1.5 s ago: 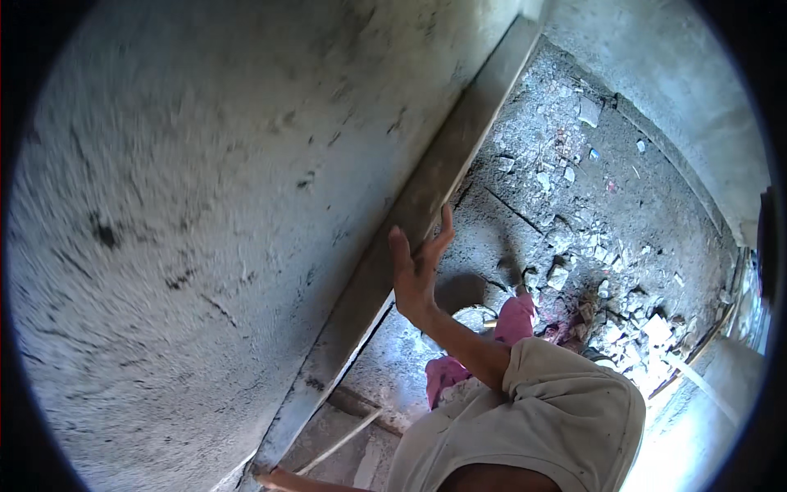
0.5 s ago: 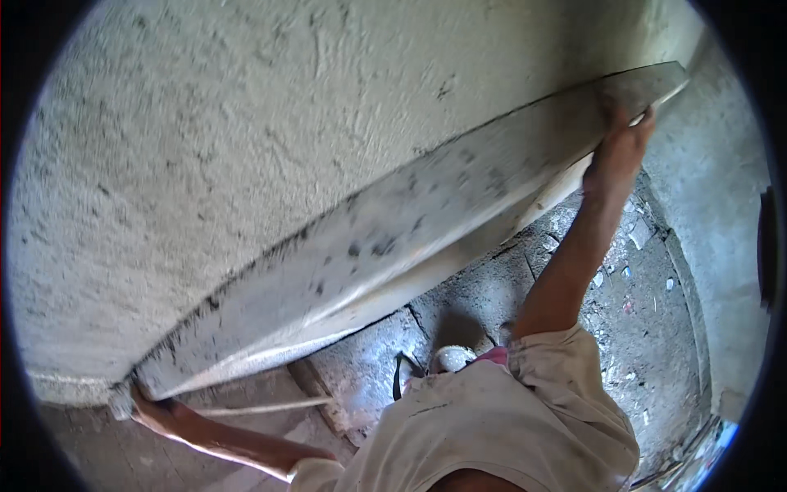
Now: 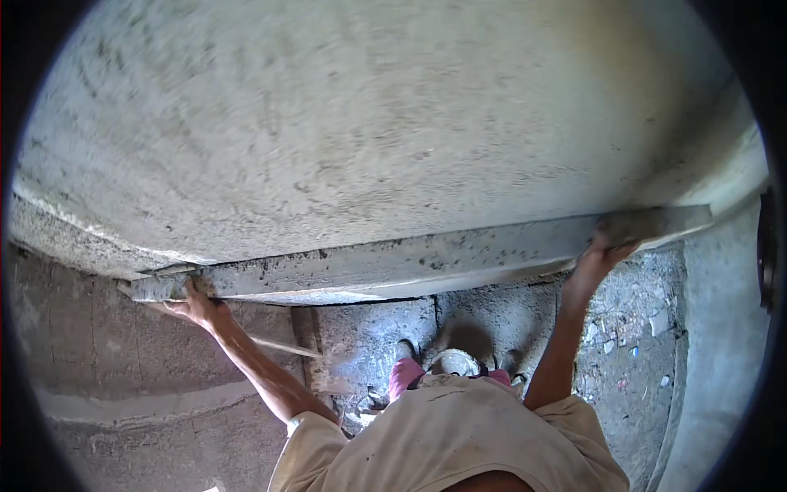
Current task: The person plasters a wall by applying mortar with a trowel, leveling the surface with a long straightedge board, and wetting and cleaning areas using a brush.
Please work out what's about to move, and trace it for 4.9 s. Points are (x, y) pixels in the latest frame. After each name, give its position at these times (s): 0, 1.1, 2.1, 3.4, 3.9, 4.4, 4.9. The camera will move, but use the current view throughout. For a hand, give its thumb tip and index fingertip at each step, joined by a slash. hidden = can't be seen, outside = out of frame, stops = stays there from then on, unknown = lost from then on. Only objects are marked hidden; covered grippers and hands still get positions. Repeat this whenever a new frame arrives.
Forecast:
long straightedge board: (418, 258) hidden (445, 289) (167, 327) (203, 329) (326, 349) (326, 349)
left hand: (191, 277)/(165, 293) (44, 188)/(39, 173) (304, 300)/(283, 314) (114, 319)/(108, 317) (136, 302)/(126, 308) (230, 335)/(225, 330) (371, 350)/(369, 332)

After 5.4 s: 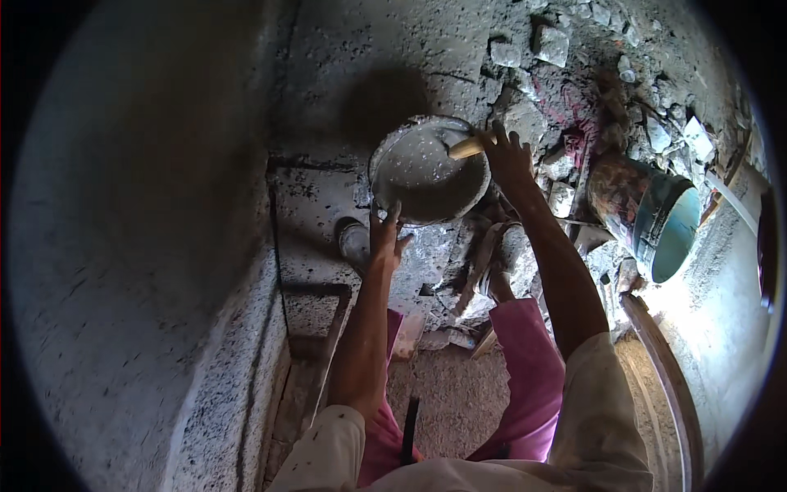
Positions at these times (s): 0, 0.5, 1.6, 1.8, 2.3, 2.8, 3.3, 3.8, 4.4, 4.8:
round mortar basin: (429, 170) (418, 171) (410, 165) (410, 165) (410, 165) (410, 165) (431, 164) (357, 202) (329, 208) (323, 205)
wooden-handled trowel: (453, 153) (452, 197) (451, 199) (451, 199) (451, 199) (451, 199) (458, 190) (483, 210) (515, 86) (460, 61)
left hand: (397, 206)/(384, 203) (380, 203)/(372, 190) (383, 192)/(372, 175) (413, 207)/(411, 185) (597, 163)/(598, 160) (425, 191)/(443, 173) (384, 176)/(362, 170) (327, 225)/(336, 228) (290, 252)/(292, 248) (285, 260)/(282, 257)
right hand: (494, 155)/(481, 131) (487, 236)/(485, 205) (645, 194)/(634, 189) (640, 206)/(633, 198) (672, 248)/(655, 250) (464, 276)/(462, 242) (457, 225)/(452, 192) (517, 282)/(528, 236) (522, 126)/(533, 110) (457, 84)/(461, 72)

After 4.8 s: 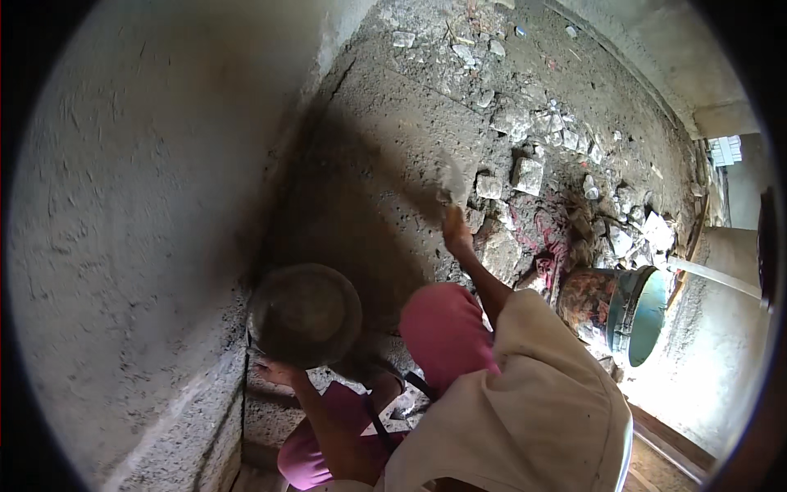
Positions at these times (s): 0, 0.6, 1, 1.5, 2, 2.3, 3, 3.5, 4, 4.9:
round mortar basin: (305, 316) (305, 309) (292, 334) (299, 329) (300, 332) (298, 328) (309, 316) (315, 311) (307, 319) (320, 339)
wooden-handled trowel: (449, 194) (492, 144) (347, 199) (473, 146) (432, 122) (344, 164) (351, 146) (362, 104) (346, 152) (381, 218)
left hand: (259, 359)/(256, 357) (262, 355)/(271, 349) (252, 377)/(252, 374) (261, 359)/(259, 362) (255, 369)/(263, 361) (253, 370)/(263, 360) (261, 351)/(274, 342) (263, 346)/(273, 337) (257, 361)/(271, 352) (284, 396)/(298, 380)
right hand: (444, 216)/(448, 205) (478, 164)/(481, 159) (367, 216)/(362, 199) (462, 164)/(476, 159) (422, 140)/(426, 134) (364, 176)/(363, 157) (369, 171)/(362, 146) (365, 120)/(365, 103) (375, 173)/(366, 153) (390, 257)/(393, 232)

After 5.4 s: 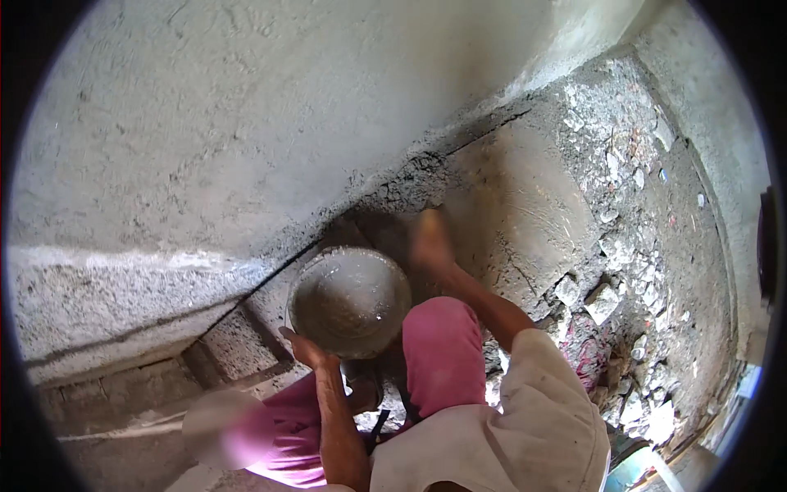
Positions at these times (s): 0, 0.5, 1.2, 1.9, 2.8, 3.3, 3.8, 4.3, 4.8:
wooden-handled trowel: (429, 207) (427, 237) (453, 233) (440, 255) (426, 211) (426, 217) (494, 239) (417, 209) (430, 241)
left hand: (281, 328)/(300, 328) (281, 313)/(301, 308) (284, 320)/(305, 319) stops
right hand: (414, 234)/(424, 221) (468, 288)/(457, 257) (469, 231)/(468, 242) (451, 265)/(457, 259) (443, 226)/(447, 212) (474, 238)/(467, 218) (484, 267)/(497, 249) (399, 227)/(413, 218) (467, 268)/(463, 246)

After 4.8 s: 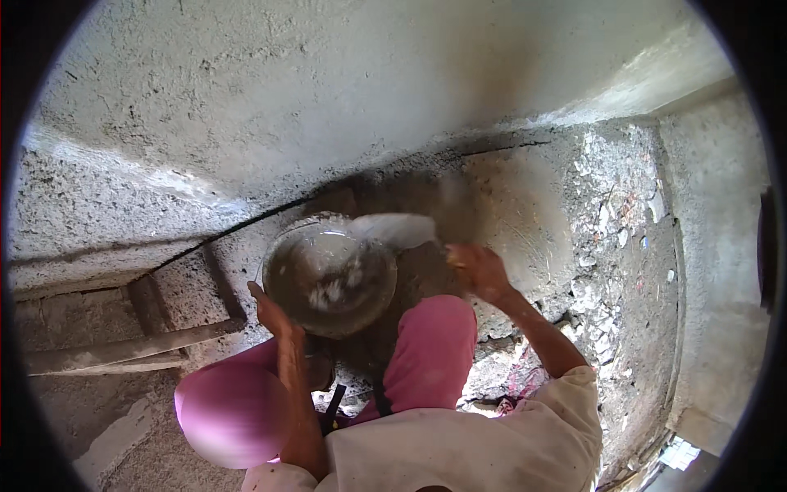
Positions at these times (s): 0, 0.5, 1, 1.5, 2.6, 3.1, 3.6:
round mortar basin: (330, 276) (329, 282) (326, 282) (346, 264) (331, 280) (333, 279) (349, 293)
wooden-handled trowel: (421, 235) (427, 183) (425, 181) (371, 226) (350, 317) (334, 318) (379, 302)
left hand: (249, 284)/(270, 283) (251, 289)/(269, 287) (247, 294)/(269, 293) (281, 269)/(298, 276) (264, 307)/(282, 304) (268, 293)/(286, 289) (276, 294)/(267, 298)
right hand: (451, 271)/(453, 248) (450, 193)/(455, 182) (453, 204)/(452, 187) (408, 236)/(396, 222) (378, 327)/(364, 313) (361, 335)/(354, 325) (374, 343)/(375, 337)

